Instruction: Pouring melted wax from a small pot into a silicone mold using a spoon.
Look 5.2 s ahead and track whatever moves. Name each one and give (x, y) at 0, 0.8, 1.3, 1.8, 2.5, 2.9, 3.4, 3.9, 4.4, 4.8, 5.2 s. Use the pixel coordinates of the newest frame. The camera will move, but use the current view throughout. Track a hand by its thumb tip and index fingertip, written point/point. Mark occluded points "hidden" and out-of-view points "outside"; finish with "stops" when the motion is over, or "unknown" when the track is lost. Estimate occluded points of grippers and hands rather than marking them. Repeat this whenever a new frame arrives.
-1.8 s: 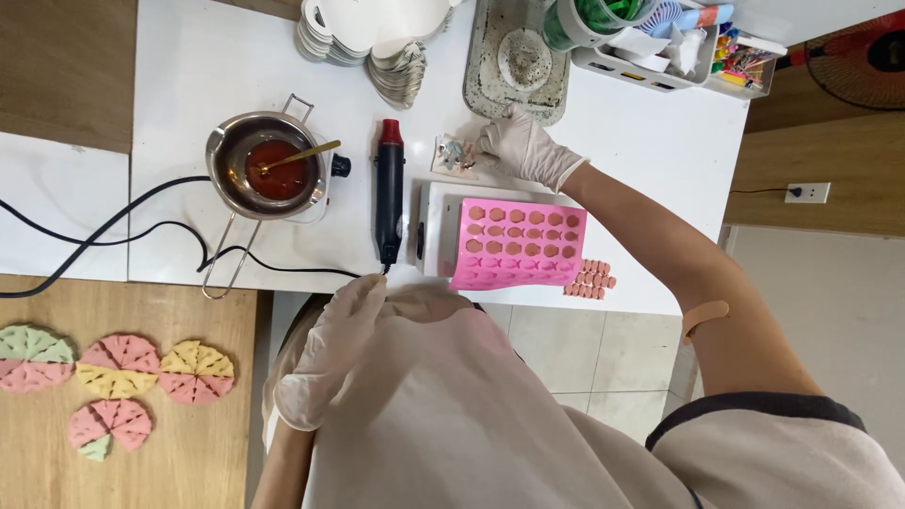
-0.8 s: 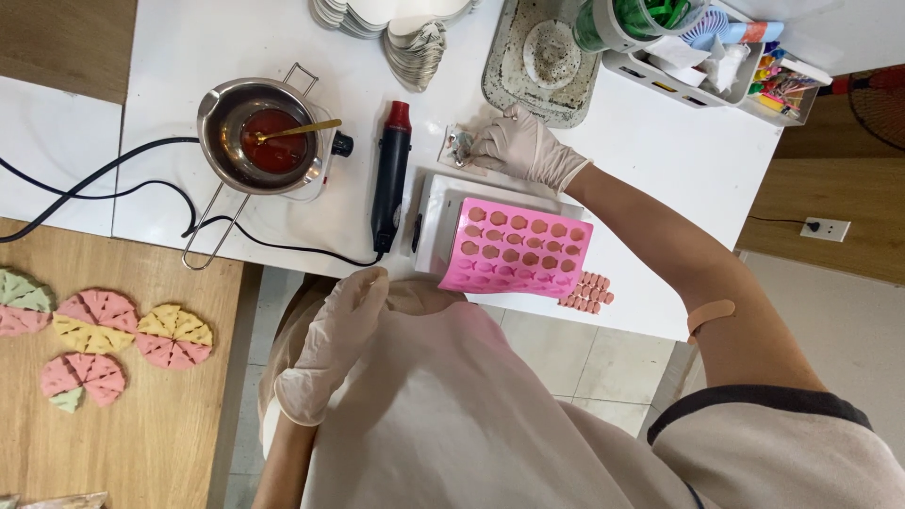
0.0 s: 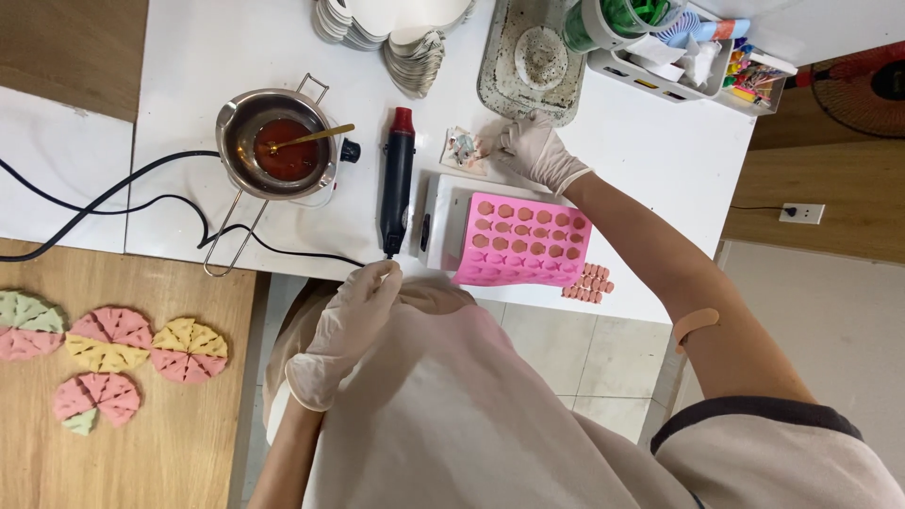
long gold spoon: (311, 137) (311, 137) (311, 137) (311, 137) (324, 137) (296, 145) (312, 149) (324, 145) (334, 131) stops
thin metal pick tool: (493, 148) (499, 148) (509, 150) (518, 147) (517, 136) stops
left hand: (394, 278)/(390, 269) (387, 278)/(385, 270) (390, 280)/(389, 269) (391, 278)/(391, 267) (369, 266)/(369, 252) (342, 266)/(341, 248) (333, 265)/(335, 250) (333, 279)/(332, 259) (339, 283)/(340, 263) (338, 272)/(334, 256) (340, 272)/(337, 256)
right hand: (496, 152)/(508, 148) (494, 158)/(497, 148) (513, 144)/(515, 147) (514, 143)/(550, 109) (354, 138)/(358, 121) (303, 134)/(294, 135) (323, 129)/(324, 128) (336, 128)/(336, 130) (354, 112)/(341, 118) (354, 117)/(343, 117) (346, 121)/(337, 126)

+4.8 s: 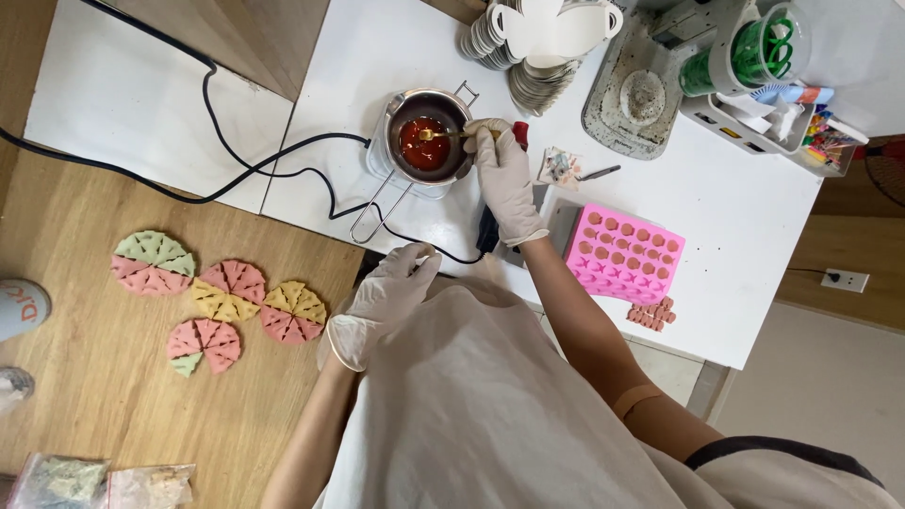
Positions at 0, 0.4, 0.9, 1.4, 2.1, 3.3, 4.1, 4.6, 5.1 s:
thin metal pick tool: (598, 173) (598, 173) (598, 173) (598, 174) (597, 176) hidden (443, 147) (456, 140) (455, 135)
left hand: (435, 261)/(427, 249) (436, 262)/(430, 249) (431, 273)/(433, 256) (433, 268)/(430, 261) (430, 282)/(432, 262) (432, 276)/(425, 265) (432, 280)/(426, 267) (430, 275)/(425, 263) (427, 273)/(422, 264)
right hand: (483, 130)/(471, 129) (476, 132)/(465, 135) (482, 137)/(472, 132) (576, 162)/(575, 148) (607, 177)/(609, 167) (442, 142)/(443, 128) (455, 151)/(450, 143) (474, 146)/(467, 135) (473, 140)/(466, 130)

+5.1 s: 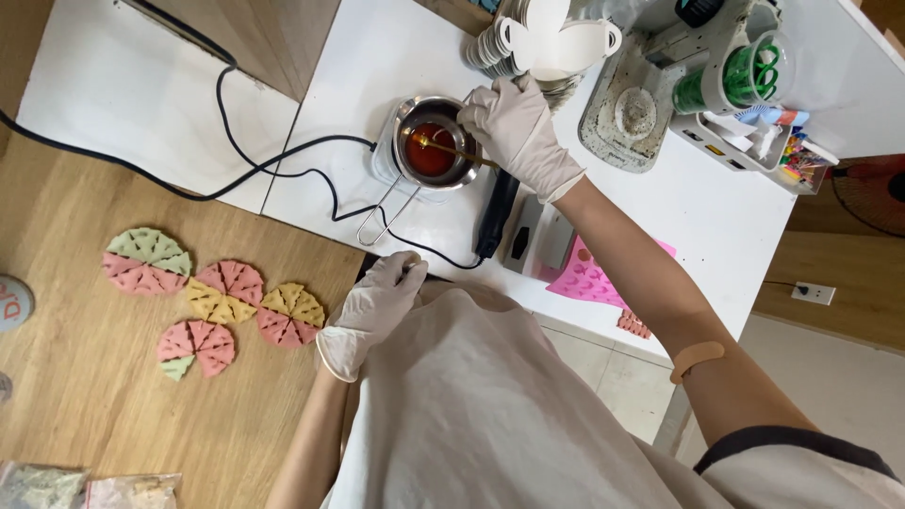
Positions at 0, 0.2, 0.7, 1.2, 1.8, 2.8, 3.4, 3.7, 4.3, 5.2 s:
thin metal pick tool: (452, 127) (452, 137) (447, 137) (455, 137) (456, 118) (466, 122) (462, 124) (458, 117) (468, 118) (632, 144)
left hand: (421, 264)/(415, 256) (419, 272)/(417, 261) (420, 275)/(417, 259) (423, 261)/(415, 254) (424, 269)/(422, 253) (427, 254)/(420, 243) (427, 254)/(420, 245) (427, 258)/(420, 247) (431, 259)/(423, 247) (429, 291)/(433, 272)
right hand: (470, 133)/(463, 123) (461, 137)/(459, 128) (460, 146)/(451, 136) (468, 138)/(460, 127) (471, 135)/(463, 121) (475, 127)/(470, 117) (471, 131)/(468, 119) (470, 133)/(467, 120) (477, 127)/(476, 116) (607, 150)/(611, 146)

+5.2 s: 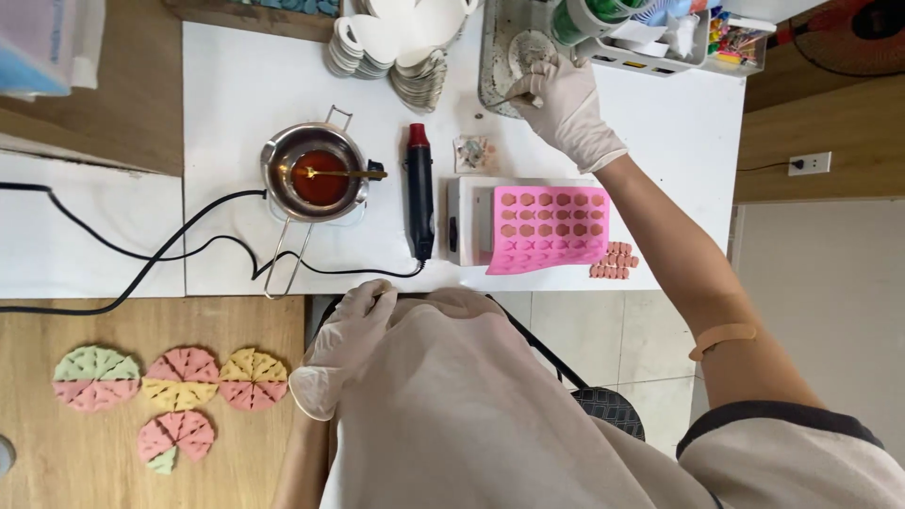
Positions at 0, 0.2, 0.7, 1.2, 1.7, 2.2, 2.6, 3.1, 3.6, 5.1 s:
small steel melting pot: (312, 173) (312, 173) (312, 173) (312, 173) (312, 173) (312, 173) (312, 173) (312, 173) (333, 156) (511, 171)
long gold spoon: (346, 174) (346, 174) (346, 174) (346, 174) (346, 174) (346, 174) (346, 174) (346, 174) (357, 141) (579, 200)
thin metal pick tool: (508, 99) (520, 130) (497, 125) (485, 128) (491, 126) (496, 145) (506, 136) (529, 141) stops
left hand: (389, 311)/(389, 291) (399, 299)/(396, 285) (421, 282)/(408, 274) (435, 273)/(421, 272) (438, 272)/(424, 270) (439, 274)/(426, 273) (437, 277)/(422, 271) (352, 241)/(353, 231) (294, 219)/(294, 219) (463, 230)/(469, 275)
right hand: (511, 105)/(513, 99) (527, 132)/(529, 124) (510, 128)/(506, 123) (504, 134)/(490, 126) (513, 133)/(496, 125) (501, 153)/(496, 145) (505, 149)/(500, 133) (432, 180)/(442, 134) (372, 135)/(368, 131) (633, 232)/(606, 218)

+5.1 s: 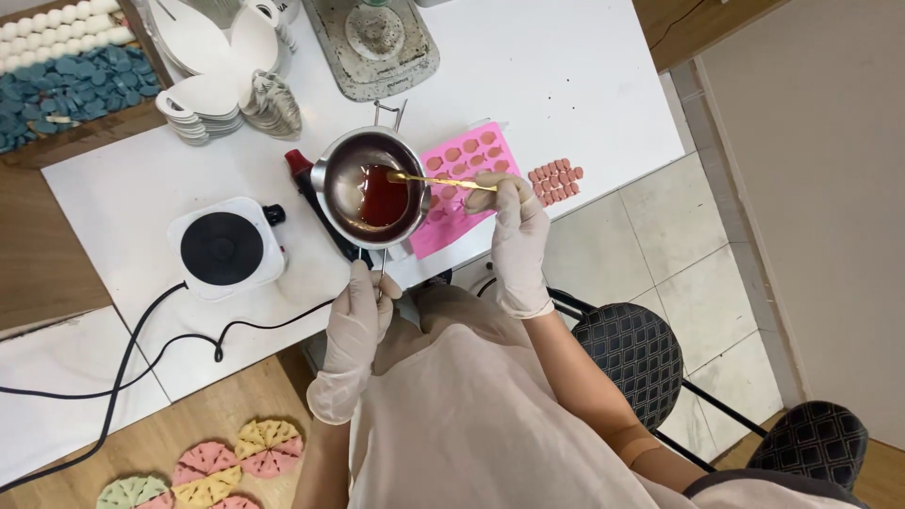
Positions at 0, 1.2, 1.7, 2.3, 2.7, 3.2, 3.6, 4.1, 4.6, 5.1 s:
small steel melting pot: (371, 187) (386, 187) (371, 183) (354, 180) (340, 182) (339, 179) (338, 177) (344, 172) (371, 165) (387, 162)
long gold spoon: (443, 181) (439, 190) (432, 178) (432, 170) (434, 170) (437, 170) (433, 175) (428, 161) (426, 163) (449, 162)
left hand: (358, 266)/(391, 297) (392, 263)/(413, 286) (379, 255)/(404, 281) (364, 251)/(392, 277) (351, 253)/(382, 279) (350, 251)/(381, 277) (351, 249)/(381, 274) (356, 246)/(386, 271) (377, 241)/(398, 265) (388, 237)/(406, 261)
right hand: (502, 187)/(476, 184) (488, 162)/(467, 177) (479, 153)/(459, 167) (476, 146)/(456, 159) (482, 146)/(460, 161) (479, 151)/(459, 162) (465, 163)/(451, 168) (478, 133)/(458, 145) (471, 139)/(452, 150) (499, 137)/(477, 151)

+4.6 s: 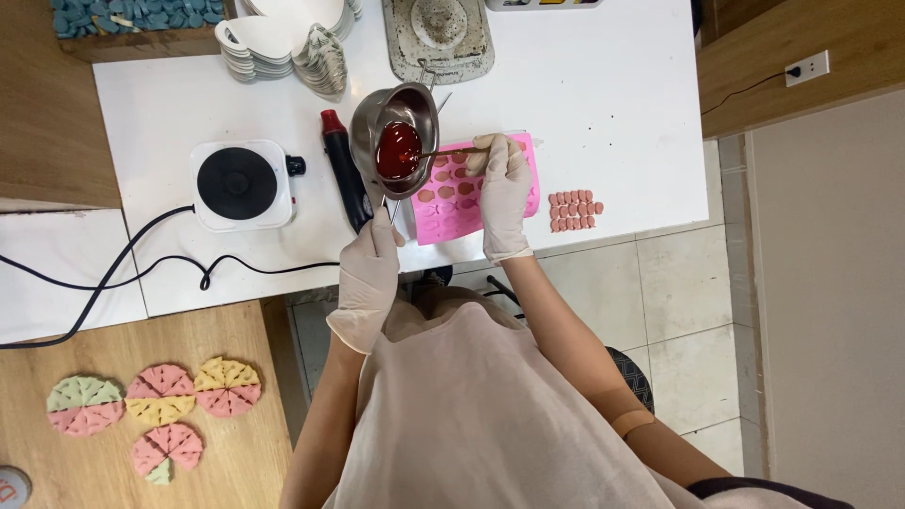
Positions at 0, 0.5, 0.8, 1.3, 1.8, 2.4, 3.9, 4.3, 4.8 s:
small steel melting pot: (394, 140) (410, 141) (398, 141) (385, 138) (389, 138) (427, 140) (406, 135) (416, 134) (448, 140)
long gold spoon: (447, 151) (469, 158) (475, 161) (477, 159) (483, 154) (479, 153) (492, 161) (496, 149) (496, 158)
left hand: (381, 215)/(396, 245) (393, 213)/(405, 243) (381, 214)/(396, 243) (371, 212)/(388, 244) (375, 209)/(390, 240) (406, 210)/(412, 235) (386, 204)/(398, 238) (395, 205)/(406, 232) (419, 215)/(422, 216)
right hand: (498, 141)/(476, 147) (525, 148)/(501, 156) (534, 149)/(508, 157) (527, 152)/(505, 157) (532, 152)/(512, 154) (529, 146)/(505, 153) (532, 162)/(514, 166) (554, 147)/(528, 151) (541, 149)/(518, 155)

